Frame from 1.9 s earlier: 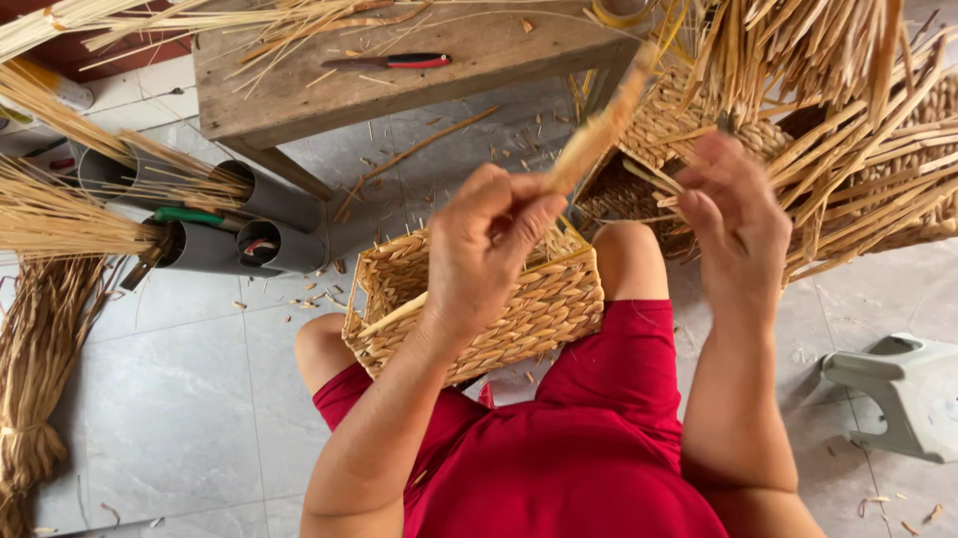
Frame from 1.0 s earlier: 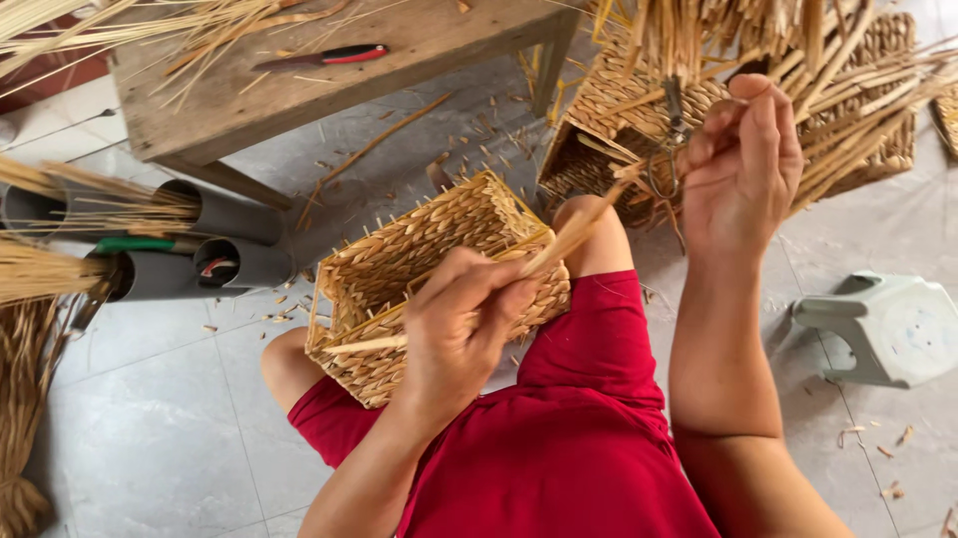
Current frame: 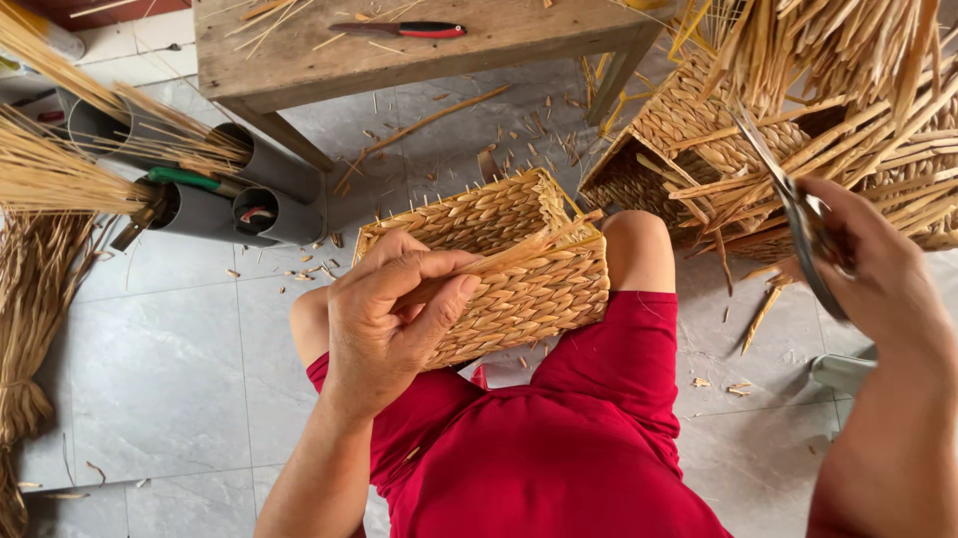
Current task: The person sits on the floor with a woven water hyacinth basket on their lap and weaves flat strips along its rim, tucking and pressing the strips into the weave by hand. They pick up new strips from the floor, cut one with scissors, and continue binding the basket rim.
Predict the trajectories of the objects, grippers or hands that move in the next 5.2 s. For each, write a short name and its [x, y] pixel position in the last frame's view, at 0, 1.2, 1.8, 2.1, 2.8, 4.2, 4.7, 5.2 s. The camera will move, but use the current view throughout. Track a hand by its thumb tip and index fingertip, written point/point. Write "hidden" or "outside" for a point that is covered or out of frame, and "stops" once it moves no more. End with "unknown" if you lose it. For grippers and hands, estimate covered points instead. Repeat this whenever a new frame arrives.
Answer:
woven basket with yellow wire rim: [486, 266] [486, 266] [486, 266] [486, 266] [486, 266] [456, 269] [480, 272] [479, 274]
long flat water hyacinth strip: [494, 262] [490, 302] [494, 301] [490, 302] [509, 297] [445, 368] [369, 234] [396, 261]
large dark metal scissors: [795, 206] [655, 304] [649, 310] [643, 311] [709, 247] [549, 242] stops
left hand: [474, 283]/[470, 255] [477, 311]/[483, 290] [479, 303]/[480, 279] [478, 304]/[483, 281] [486, 303]/[490, 278] [337, 343]/[321, 316] [382, 325]/[370, 324] [383, 325]/[376, 321]
right hand: [775, 262]/[809, 192] [714, 374]/[671, 257] [708, 394]/[663, 256] [706, 392]/[652, 268] [725, 283]/[707, 222] [503, 360]/[494, 348] unknown

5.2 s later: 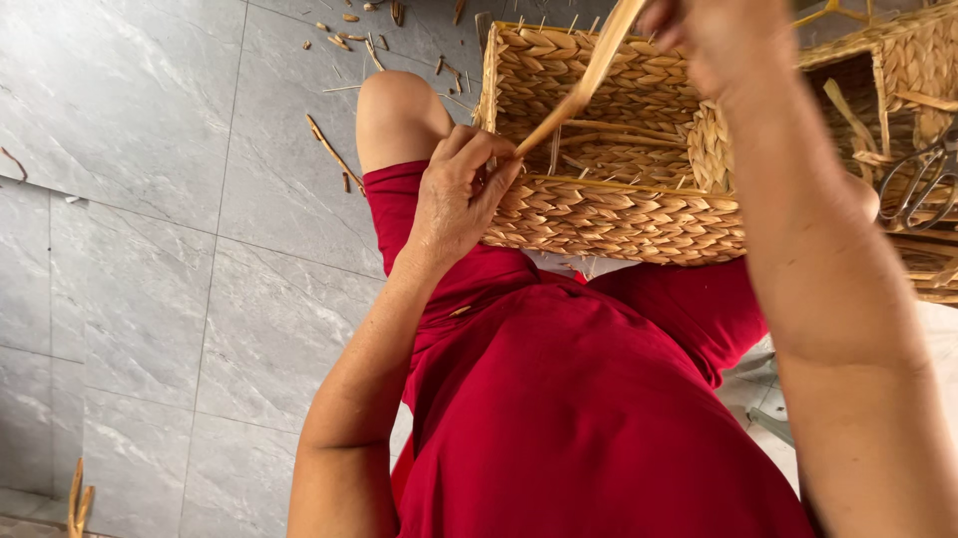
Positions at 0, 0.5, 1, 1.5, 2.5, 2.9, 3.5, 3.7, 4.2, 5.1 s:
woven basket with yellow wire rim: [621, 149] [634, 148] [631, 145] [636, 144] [641, 145] [637, 140] stops
long flat water hyacinth strip: [587, 87] [570, 77] [582, 79] [579, 71] [563, 65] [565, 59] [540, 72] [554, 71] [517, 172] [737, 175]
left hand: [516, 163]/[509, 154] [512, 185]/[506, 165] [511, 184]/[498, 151] [511, 187]/[496, 155] [515, 188]/[509, 171] [506, 161]/[502, 166] [500, 156]/[499, 161] [506, 158]/[499, 156] [505, 157]/[496, 157] [509, 172]/[516, 149]
right hand: outside outside/[537, 20] [528, 6]/[520, 52] outside/[519, 43] [503, 135]/[495, 133] [547, 112]/[555, 108] [515, 183]/[525, 183] [523, 227]/[530, 230] [517, 231]/[500, 211] [871, 174]/[897, 191]

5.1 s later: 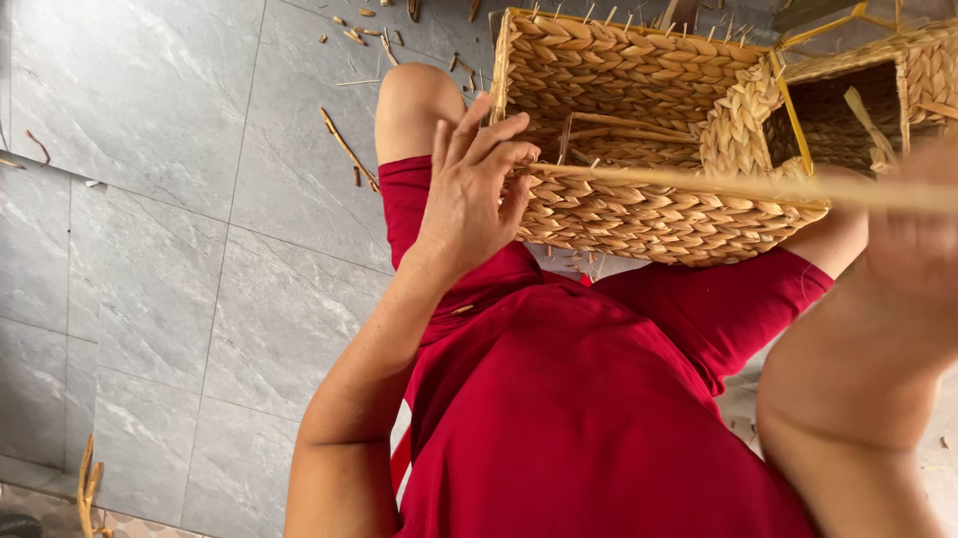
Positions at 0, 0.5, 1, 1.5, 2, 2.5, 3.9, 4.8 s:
long flat water hyacinth strip: [748, 187] [521, 51] [544, 36] [550, 64] [543, 60] [547, 62] [598, 336] [524, 303]
left hand: [517, 175]/[525, 152] [526, 160]/[535, 158] [522, 148]/[530, 153] [531, 184]/[523, 149] [526, 184]/[520, 142] [528, 183]/[519, 150] [522, 148]/[519, 145] [521, 174]/[531, 170]
right hand: [888, 190]/[914, 209] [699, 17]/[704, 28] unknown

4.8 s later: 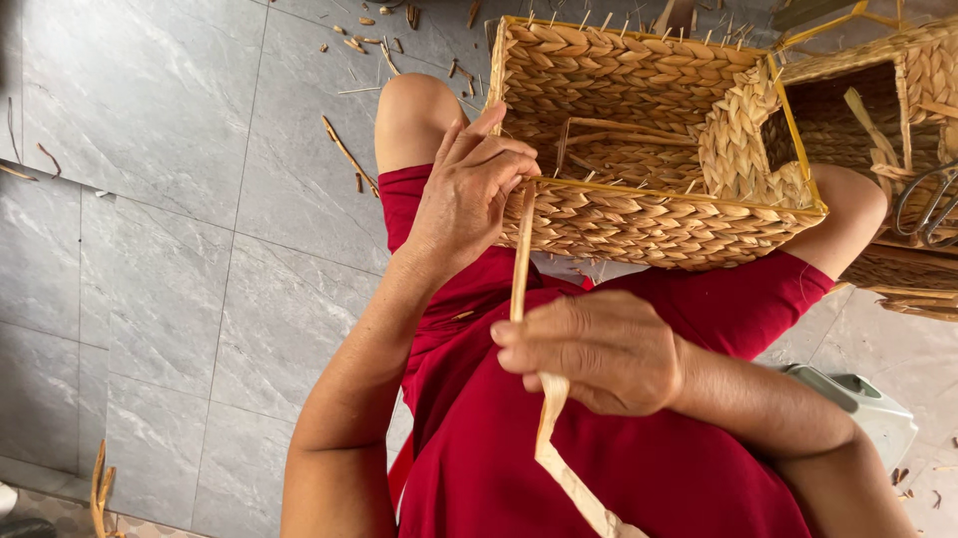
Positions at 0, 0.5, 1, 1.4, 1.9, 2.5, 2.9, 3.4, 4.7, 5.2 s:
woven basket with yellow wire rim: [647, 146] [624, 148] [627, 147] [644, 146] [645, 147] [645, 147] [646, 146] [644, 148] [650, 146] [633, 151]
long flat water hyacinth strip: [518, 306] [562, 55] [566, 66] [548, 65] [539, 67] [544, 76] [546, 106] [544, 111] [692, 250] [555, 57]
left hand: [515, 180]/[524, 176] [520, 185]/[516, 166] [524, 189]/[517, 167] [522, 189]/[512, 154] [524, 188]/[512, 146] [524, 184]/[519, 171] [519, 161]/[518, 159] [516, 155]/[517, 161] [522, 176]/[535, 170] [544, 163]/[534, 174]

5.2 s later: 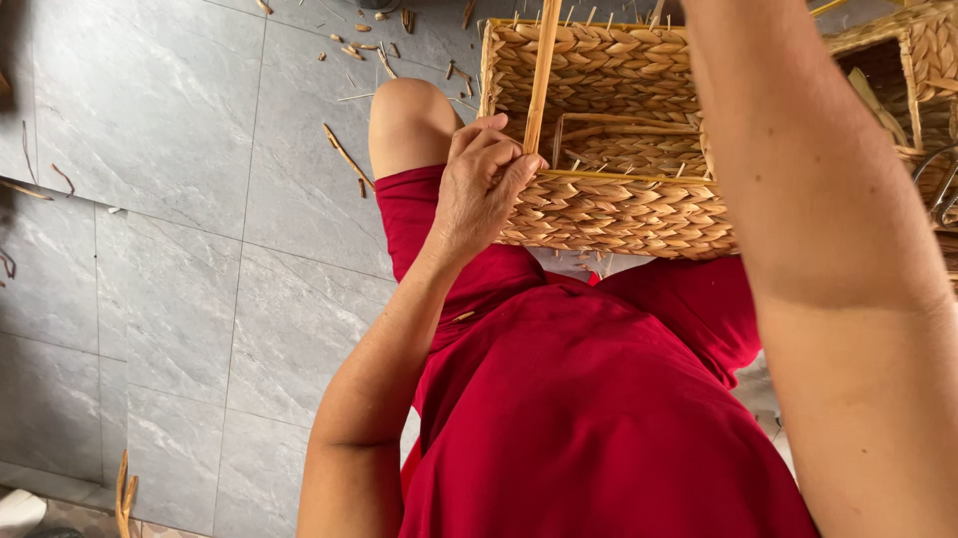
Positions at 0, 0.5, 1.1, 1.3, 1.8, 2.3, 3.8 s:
long flat water hyacinth strip: [545, 52] [576, 58] [567, 68] [555, 70] [577, 74] [566, 77] [688, 236]
left hand: [539, 160]/[529, 171] [527, 170]/[535, 171] [538, 188]/[529, 170] [540, 193]/[524, 166] [538, 188]/[529, 165] [534, 199]/[527, 164] [524, 159]/[527, 160]

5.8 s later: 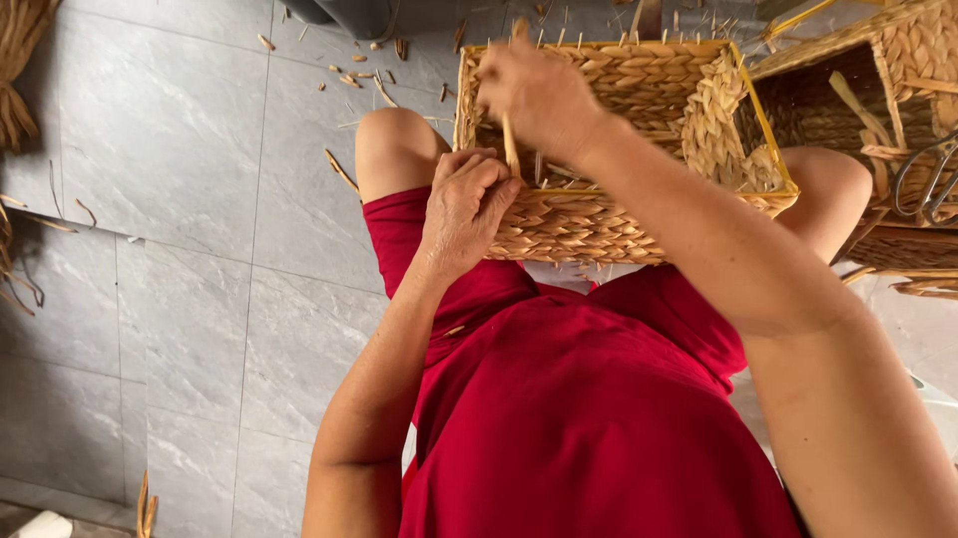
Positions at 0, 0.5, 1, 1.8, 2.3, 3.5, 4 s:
long flat water hyacinth strip: [509, 134] [546, 79] [513, 92] [509, 101] [521, 132] [655, 194] [565, 97]
left hand: [518, 182]/[510, 181] [517, 202]/[508, 187] [519, 205]/[502, 167] [517, 212]/[499, 173] [510, 174]/[504, 166] [507, 195]/[517, 190] [526, 198]/[519, 179]
right hand: [466, 81]/[465, 85] outside/[561, 38] [510, 102]/[515, 135] [507, 153]/[518, 174] [532, 207]/[527, 190] [645, 181]/[630, 193] unknown

